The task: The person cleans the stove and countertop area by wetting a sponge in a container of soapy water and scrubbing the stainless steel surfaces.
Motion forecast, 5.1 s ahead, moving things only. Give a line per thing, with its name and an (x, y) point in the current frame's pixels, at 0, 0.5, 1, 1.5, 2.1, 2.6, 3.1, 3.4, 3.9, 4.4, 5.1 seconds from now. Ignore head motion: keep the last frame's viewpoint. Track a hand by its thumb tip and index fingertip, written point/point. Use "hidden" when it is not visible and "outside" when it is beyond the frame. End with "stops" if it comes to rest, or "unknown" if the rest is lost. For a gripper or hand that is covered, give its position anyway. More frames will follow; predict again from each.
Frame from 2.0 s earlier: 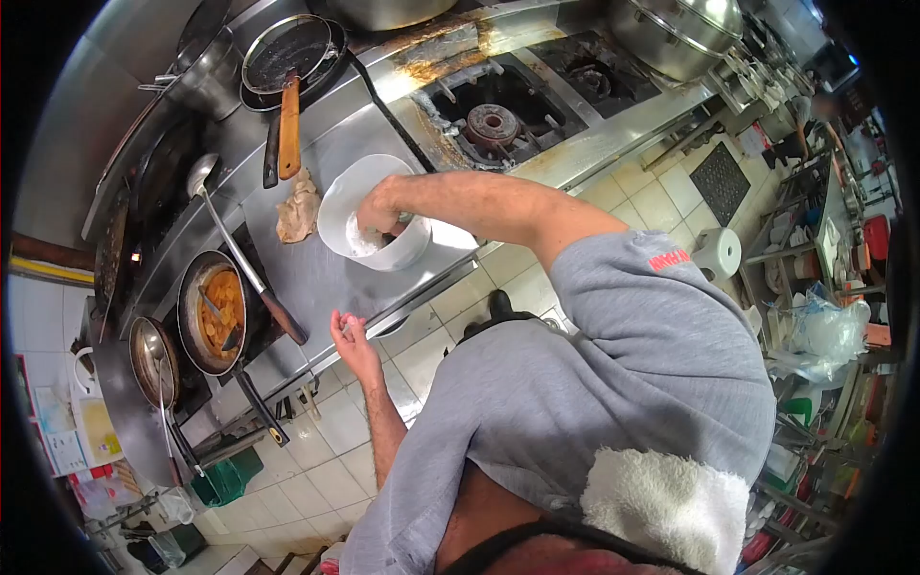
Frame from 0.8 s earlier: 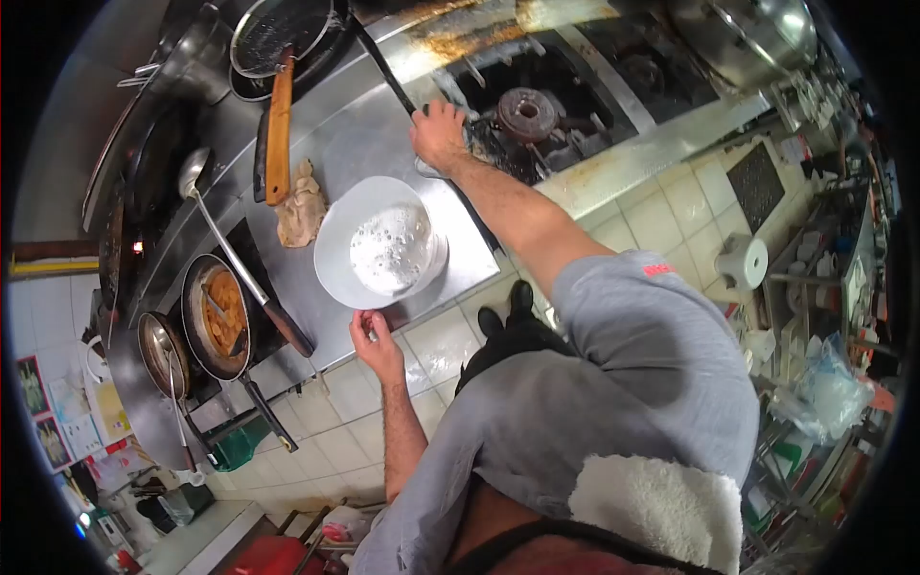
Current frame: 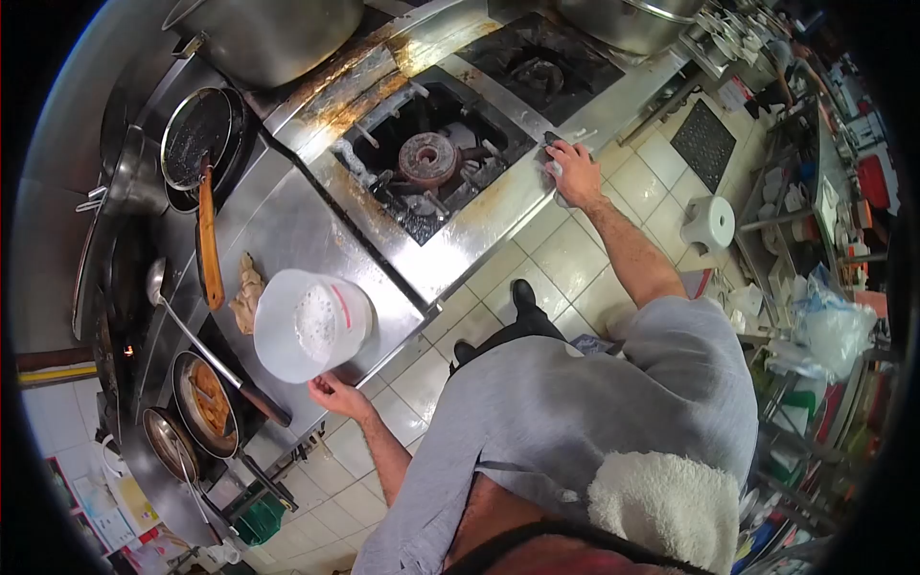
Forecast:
green soapy sponge: (555, 172) (470, 86) (538, 126) (575, 137) (670, 56) (672, 59) (580, 144) (577, 110) (653, 83) (455, 241) (263, 339)
large dark scouring pad: (553, 141) (462, 51) (525, 103) (574, 118) hidden hidden (572, 137) (578, 138) (635, 79) (430, 264) (267, 356)
left hand: (323, 373)/(311, 374) (386, 372)/(373, 379) (420, 376)/(410, 381) (453, 338)/(448, 340) (539, 283)/(534, 287) (554, 262)/(541, 269) (524, 298)/(514, 301) (526, 330)/(519, 334) (514, 364)/(508, 366) (360, 355)/(349, 352) (464, 435)/(467, 435)
right hand: (552, 168)/(551, 152) (462, 66)/(458, 65) (529, 116)/(521, 109) (535, 145)/(540, 119) (669, 59)/(664, 53) (670, 62)/(666, 58) (583, 156)/(566, 145) (574, 117)/(563, 100) (629, 86)/(627, 72) (449, 296)/(430, 263) (287, 340)/(264, 352)

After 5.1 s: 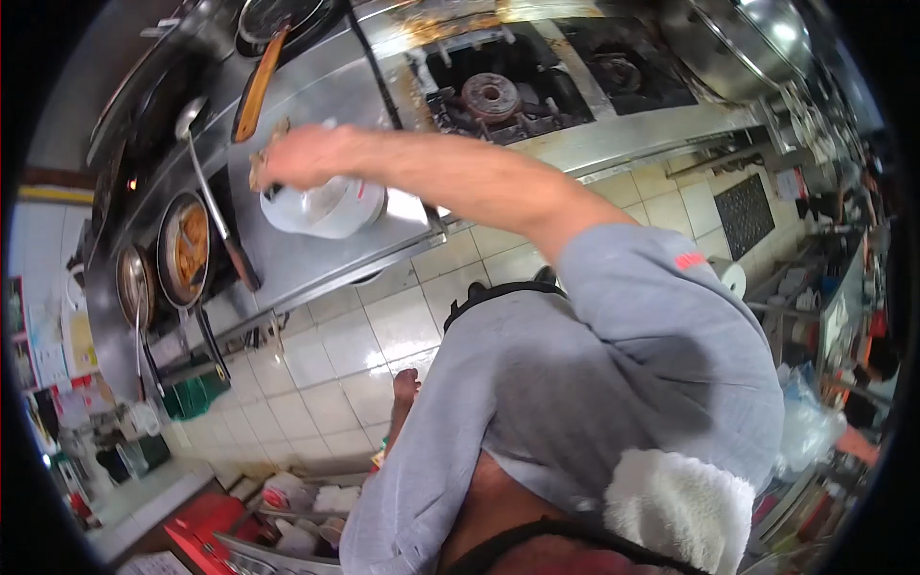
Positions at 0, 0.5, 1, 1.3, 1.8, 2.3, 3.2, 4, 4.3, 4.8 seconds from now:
green soapy sponge: (276, 172) (329, 169) (577, 80) (642, 138) (760, 118) (721, 128) (730, 134) (729, 138) (698, 145) (702, 144)
large dark scouring pad: (273, 187) (311, 189) (573, 88) (635, 124) (753, 111) (721, 115) (679, 129) stops
left hand: (418, 373)/(421, 375) (412, 345)/(412, 344) (463, 263)/(461, 257) (565, 169)/(564, 156) (678, 147)/(679, 121) (687, 148)/(689, 114) (678, 151)/(671, 117) stops
right hand: (298, 180)/(270, 187) (324, 189)/(285, 194) (579, 105)/(572, 76) (627, 145)/(633, 123) (747, 114)/(754, 111) (710, 126)/(719, 115) (725, 137)/(727, 134) (731, 137)/(730, 133) (697, 146)/(702, 143) (703, 147)/(701, 140)

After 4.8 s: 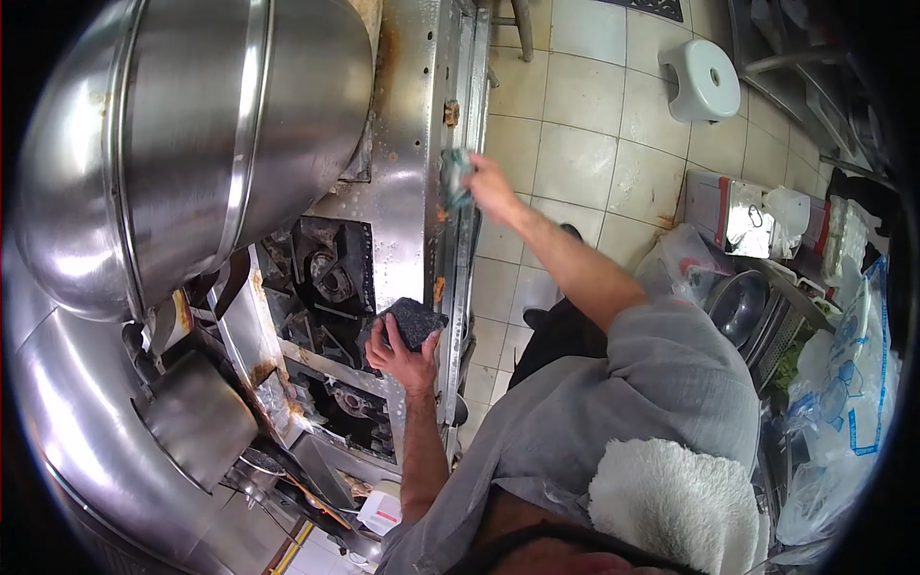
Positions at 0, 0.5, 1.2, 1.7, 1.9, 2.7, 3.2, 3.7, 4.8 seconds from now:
green soapy sponge: (454, 178) (463, 59) (456, 199) (455, 226) (459, 221) (448, 273) (447, 332) (443, 367) (450, 335)
large dark scouring pad: (411, 322) (407, 323) (407, 326) (406, 327) (407, 327) (405, 325) (406, 357) (408, 386) (407, 385)
left hand: (439, 331)/(388, 316) (437, 330)/(389, 316) (428, 338)/(387, 323) (420, 340)/(381, 329) (420, 337)/(381, 329) (419, 337)/(380, 326) (417, 372)/(387, 361) (419, 401)/(389, 390) (416, 398)/(388, 389)
right hand: (460, 181)/(449, 170) (470, 87)/(464, 71) (467, 209)/(461, 195) (466, 235)/(450, 226) (467, 225)/(453, 212) (449, 273)/(438, 262) (453, 322)/(437, 323) (448, 362)/(439, 358) (455, 339)/(448, 331)

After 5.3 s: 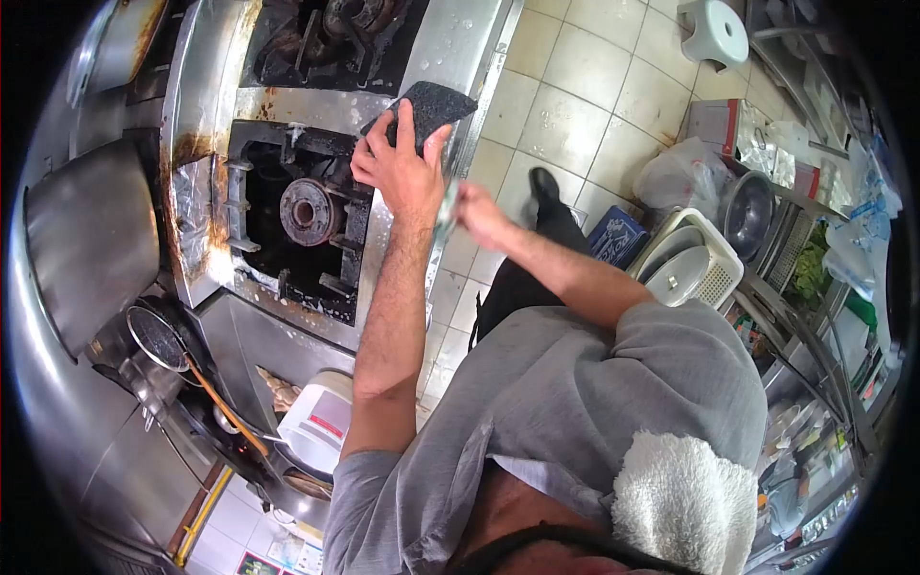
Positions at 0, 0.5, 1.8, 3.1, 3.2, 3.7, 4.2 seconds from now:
green soapy sponge: (450, 206) (475, 119) (461, 297) (339, 394) (338, 395) (328, 428) (328, 428)
large dark scouring pad: (428, 115) (410, 197) (358, 348) stops
small dark scouring pad: hidden hidden hidden hidden hidden (321, 436) (289, 454)
left hand: (447, 132)/(408, 105) (419, 227)/(392, 201) (354, 380)/(338, 375) (475, 407)/(477, 404) (454, 407)/(453, 404) (389, 455)/(377, 450) (348, 451)/(330, 454)
right hand: (447, 210)/(435, 194) (483, 122)/(480, 109) (467, 297)/(453, 290) (337, 409)/(333, 399) (338, 413)/(332, 402) (328, 439)/(326, 430) (287, 458)/(278, 450)

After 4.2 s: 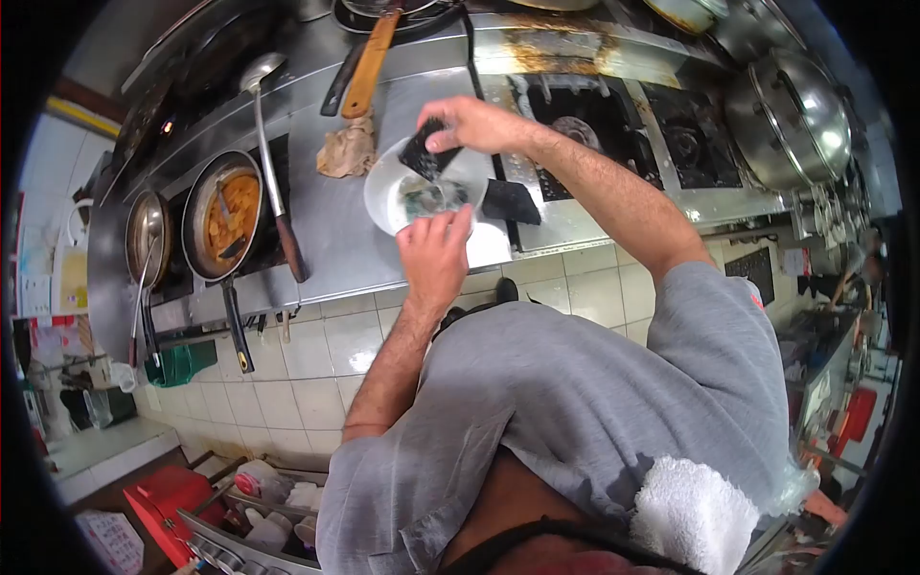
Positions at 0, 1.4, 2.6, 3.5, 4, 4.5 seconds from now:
large dark scouring pad: (510, 203) (415, 152) (416, 195) stops
small dark scouring pad: (427, 149) (498, 120) (497, 98) (496, 99) (501, 106) (504, 136)
translucent white plastic bucket: (427, 191) (404, 192) stops
left hand: (461, 236)/(467, 211) (425, 174)/(430, 140) (379, 242)/(366, 234) (388, 248)/(373, 240) stops
right hand: (429, 147)/(422, 132) (494, 126)/(492, 118) (497, 107)/(491, 101) (496, 108)/(491, 101) (500, 112)/(497, 107) (497, 143)/(495, 134)

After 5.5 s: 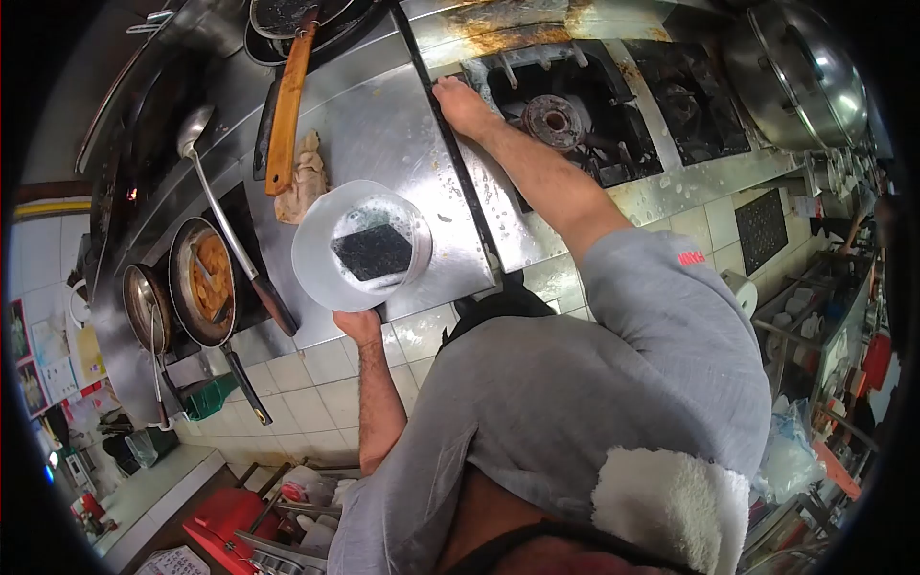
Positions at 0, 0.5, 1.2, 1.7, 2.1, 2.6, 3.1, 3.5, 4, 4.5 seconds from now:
small dark scouring pad: (447, 89) (492, 182) (476, 153) (454, 106) (454, 100) (458, 181) (462, 224) (453, 120) (465, 120) (450, 80)
right hand: (442, 103)/(440, 98) (493, 207)/(483, 189) (479, 173)/(469, 159) (450, 119)/(447, 117) (449, 112)/(445, 107) (462, 207)/(450, 188) (465, 252)/(449, 235) (454, 147)/(448, 136) (458, 132)/(456, 128) (449, 90)/(442, 87)

